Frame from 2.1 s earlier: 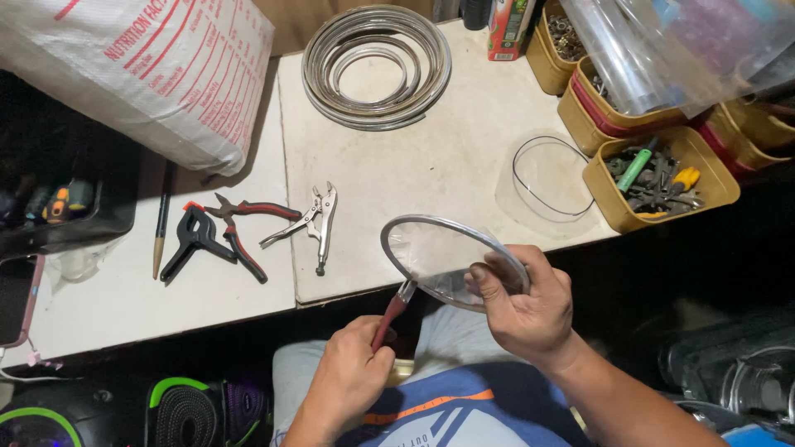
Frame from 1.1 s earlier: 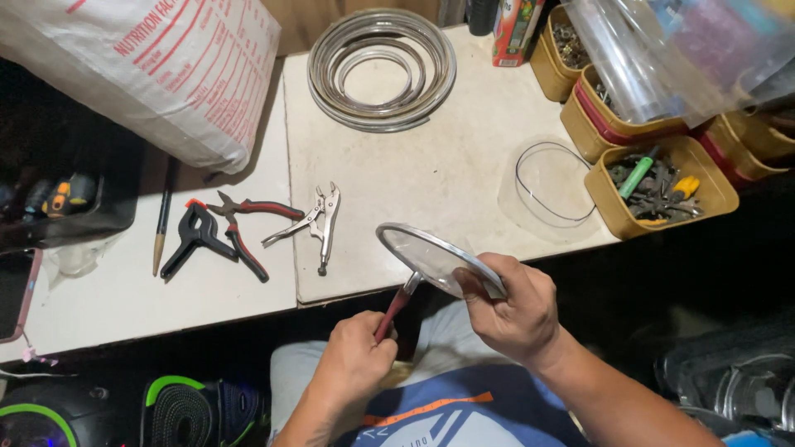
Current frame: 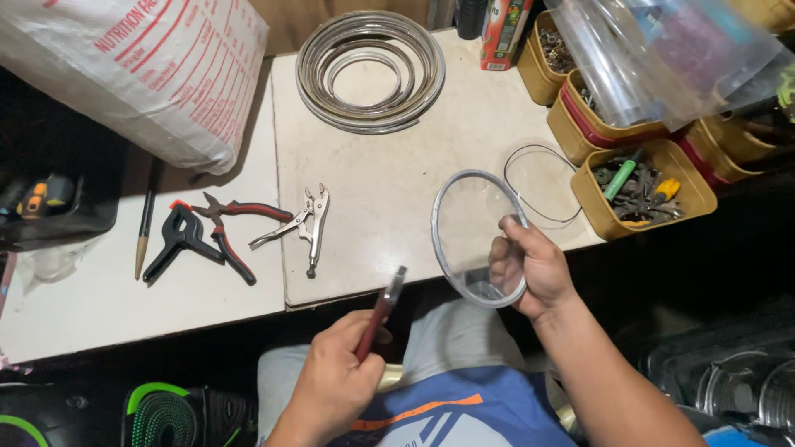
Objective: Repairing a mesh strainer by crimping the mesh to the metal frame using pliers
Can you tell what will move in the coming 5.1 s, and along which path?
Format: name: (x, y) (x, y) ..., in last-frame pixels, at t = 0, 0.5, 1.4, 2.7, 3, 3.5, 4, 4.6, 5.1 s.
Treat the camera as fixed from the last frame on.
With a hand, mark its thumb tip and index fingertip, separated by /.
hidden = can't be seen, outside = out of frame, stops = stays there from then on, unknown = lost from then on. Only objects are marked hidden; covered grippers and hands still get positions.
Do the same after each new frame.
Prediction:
round metal frame with clear mesh: (479, 238) (477, 244) (491, 245) (506, 243) (505, 242) (506, 247) (471, 339) (438, 358) (431, 291)
maroon-handled slip-joint pliers: (380, 313) (412, 322) (410, 326) (400, 332) (409, 331) (407, 326) (347, 304) (321, 292) (344, 314)
left hand: (369, 358)/(391, 333) (387, 366)/(416, 333) (384, 369)/(387, 359) (374, 373)/(405, 345) (386, 375)/(401, 361) (387, 369)/(378, 371) (346, 352)/(363, 338) (367, 336)/(342, 351) (389, 321)/(381, 337)
right hand: (507, 220)/(506, 228) (504, 223)/(504, 230) (526, 224)/(526, 231) (543, 221)/(543, 230) (544, 225)/(546, 223) (545, 237)/(553, 233) (510, 387)/(509, 388) (469, 411)/(457, 412) (459, 290)/(458, 259)

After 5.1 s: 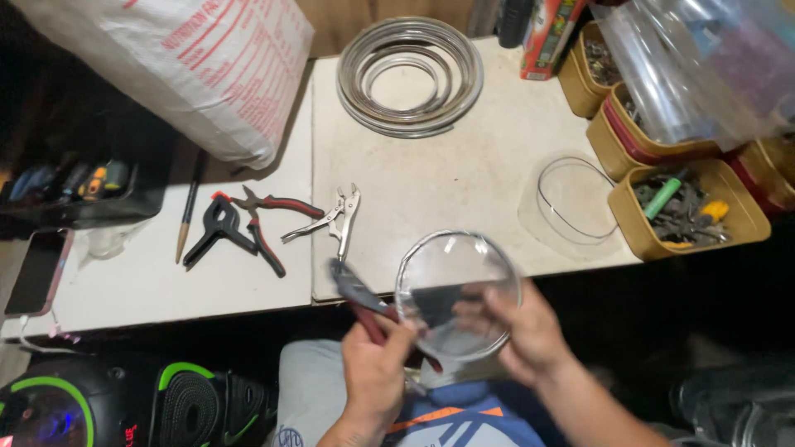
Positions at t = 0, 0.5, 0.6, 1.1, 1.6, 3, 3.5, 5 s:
round metal frame with clear mesh: (457, 296) (528, 286) (524, 290) (517, 303) (514, 305) (520, 301) (512, 303) (522, 294)
maroon-handled slip-joint pliers: (370, 310) (430, 342) (434, 345) (444, 355) (437, 355) (420, 344) (421, 345) (408, 329)
left hand: (414, 321)/(405, 337) (402, 405)/(442, 363) (415, 399)/(443, 350) (429, 395)/(434, 382) (392, 398)/(424, 386) (384, 381)/(405, 378) (381, 379)/(391, 379) (396, 365)/(419, 360)
right hand: (487, 296)/(486, 265) (544, 258)/(517, 218) (540, 260)/(513, 222) (529, 272)/(495, 243) (522, 275)/(489, 249) (532, 274)/(515, 231) (523, 276)/(508, 235) (533, 269)/(507, 236)

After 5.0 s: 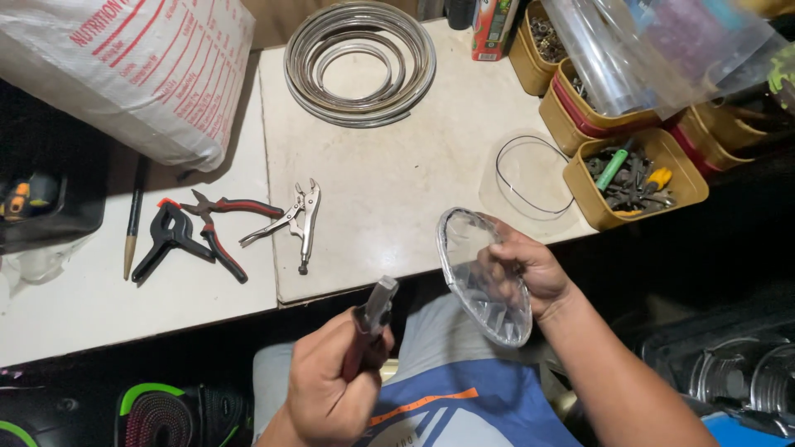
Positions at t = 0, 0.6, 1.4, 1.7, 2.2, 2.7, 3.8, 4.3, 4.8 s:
round metal frame with clear mesh: (484, 277) (479, 259) (475, 260) (471, 261) (473, 264) (482, 254) (425, 205) (411, 202) (457, 192)
maroon-handled slip-joint pliers: (368, 325) (372, 303) (374, 306) (380, 310) (381, 311) (385, 314) (330, 327) (318, 327) (312, 333)
left hand: (358, 364)/(381, 355) (342, 358)/(368, 334) (335, 363)/(366, 345) (342, 362)/(364, 354) (347, 357)/(342, 357) (350, 364)/(369, 353) (336, 373)/(348, 357) (326, 375)/(334, 358) (325, 379)/(332, 363)
right hand: (493, 251)/(467, 221) (504, 235)/(502, 192) (500, 236)/(495, 191) (496, 238)/(491, 193) (498, 242)/(499, 196) (508, 233)/(510, 190) (413, 226)/(417, 170) (416, 214)/(409, 176) (478, 175)/(473, 139)

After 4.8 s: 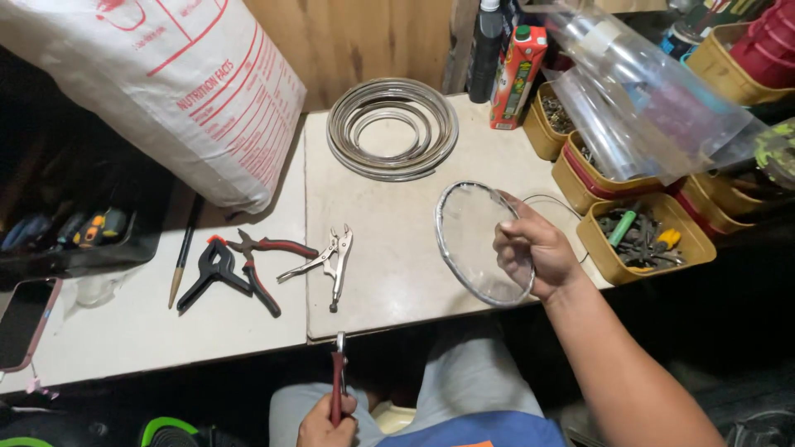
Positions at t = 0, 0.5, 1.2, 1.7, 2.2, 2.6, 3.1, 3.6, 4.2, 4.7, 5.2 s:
round metal frame with clear mesh: (484, 243) (491, 237) (460, 268) (465, 277) (464, 285) (465, 287) (464, 289) (478, 267) (475, 279) (438, 293) (448, 309)
maroon-handled slip-joint pliers: (338, 374) (343, 375) (370, 372) (399, 353) (397, 355) (398, 359) (403, 363) (384, 354) (382, 272) (369, 279) (369, 279)
left hand: (348, 423)/(355, 406) (349, 427)/(358, 409) (374, 415)/(384, 399) (381, 406)/(406, 372) (375, 401)/(382, 397) (378, 407)/(388, 401) (383, 402)/(379, 406) (377, 402)/(383, 393) (398, 323)/(390, 285) (391, 303)/(390, 299) (392, 331)/(393, 323)
right hand: (505, 229)/(499, 198) (522, 222)/(529, 176) (474, 252)/(463, 215) (481, 256)/(466, 216) (477, 263)/(459, 223) (476, 266)/(459, 226) (474, 267)/(460, 228) (489, 250)/(495, 220) (495, 280)/(510, 260) (489, 299)/(489, 280) (525, 309)/(514, 288)

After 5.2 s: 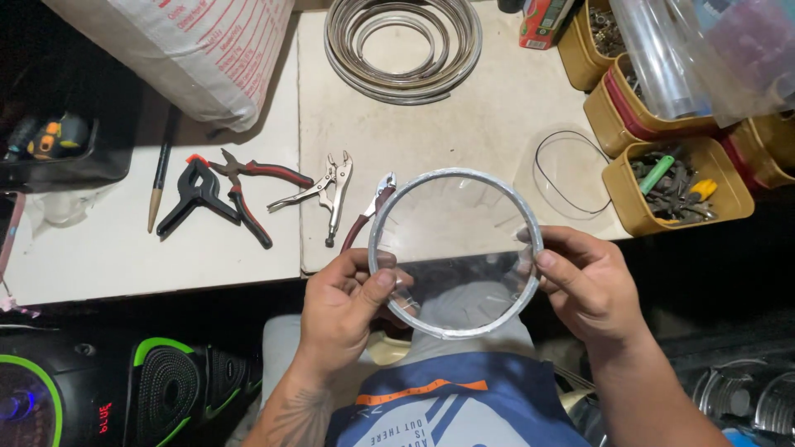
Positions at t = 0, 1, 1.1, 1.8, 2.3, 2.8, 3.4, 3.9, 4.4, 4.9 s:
round metal frame with clear mesh: (456, 253) (467, 205) (473, 205) (490, 226) (488, 227) (486, 227) (492, 219) (492, 214) (484, 214) (491, 207)
maroon-handled slip-joint pliers: (366, 219) (381, 224) (379, 250) (448, 291) (451, 285) (455, 280) (446, 283) (447, 287) (456, 283) (451, 290)
left hand: (392, 275)/(393, 265) (383, 251)/(367, 248) (396, 273)/(375, 282) (434, 336)/(447, 319) (438, 320)/(442, 320) (434, 318)/(435, 321) (435, 317)/(439, 321) (446, 322)/(441, 327) stops
right hand: (541, 258)/(529, 234) (484, 236)/(497, 204) (486, 237)/(500, 208) (512, 256)/(516, 229) (512, 257)/(514, 230) (510, 258)/(512, 231) (514, 246)/(517, 221) (516, 236)/(520, 211) (511, 235)/(511, 209) (514, 231)/(517, 200)

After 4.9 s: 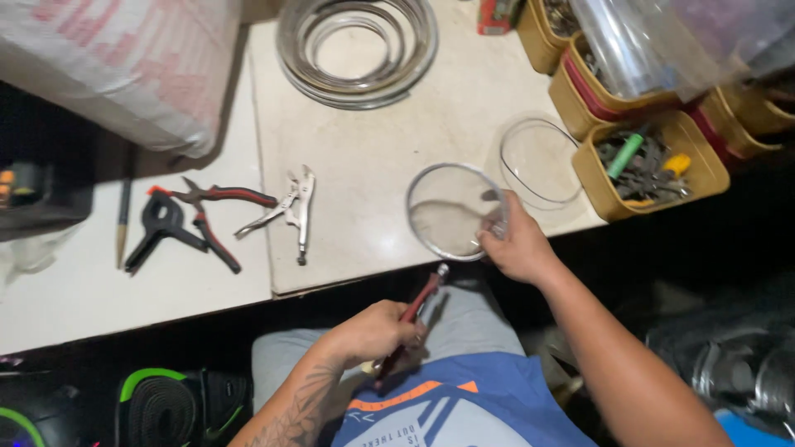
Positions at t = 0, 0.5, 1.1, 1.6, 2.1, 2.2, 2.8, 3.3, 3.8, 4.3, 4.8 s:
round metal frame with clear mesh: (457, 211) (439, 204) (422, 210) (440, 205) (411, 214) (409, 215) (424, 203) (396, 208) stops
maroon-handled slip-joint pliers: (421, 302) (352, 241) (342, 216) stops
silver locking pliers: (293, 209) (293, 209) (299, 205) (288, 225) (385, 356) (400, 352) (370, 292) (414, 278) (431, 274) (407, 315) (352, 335)
left hand: (420, 335)/(412, 337) (351, 273)/(347, 264) (322, 256)/(272, 210) (290, 237)/(298, 239) (391, 419)/(411, 349) (394, 419)/(423, 353) (373, 358)/(394, 293) (368, 298)/(420, 334) (386, 332)/(396, 343) (403, 385)/(424, 350) (353, 405)/(380, 333)
right hand: (482, 232)/(484, 200) (447, 230)/(479, 193) (459, 213)/(476, 205) (464, 203)/(466, 197) (429, 205)/(450, 202) (430, 206)/(450, 199) (443, 210)/(475, 172) (408, 257)/(396, 267) (433, 249)/(415, 261) (401, 300)/(391, 309) (438, 206)/(447, 227)

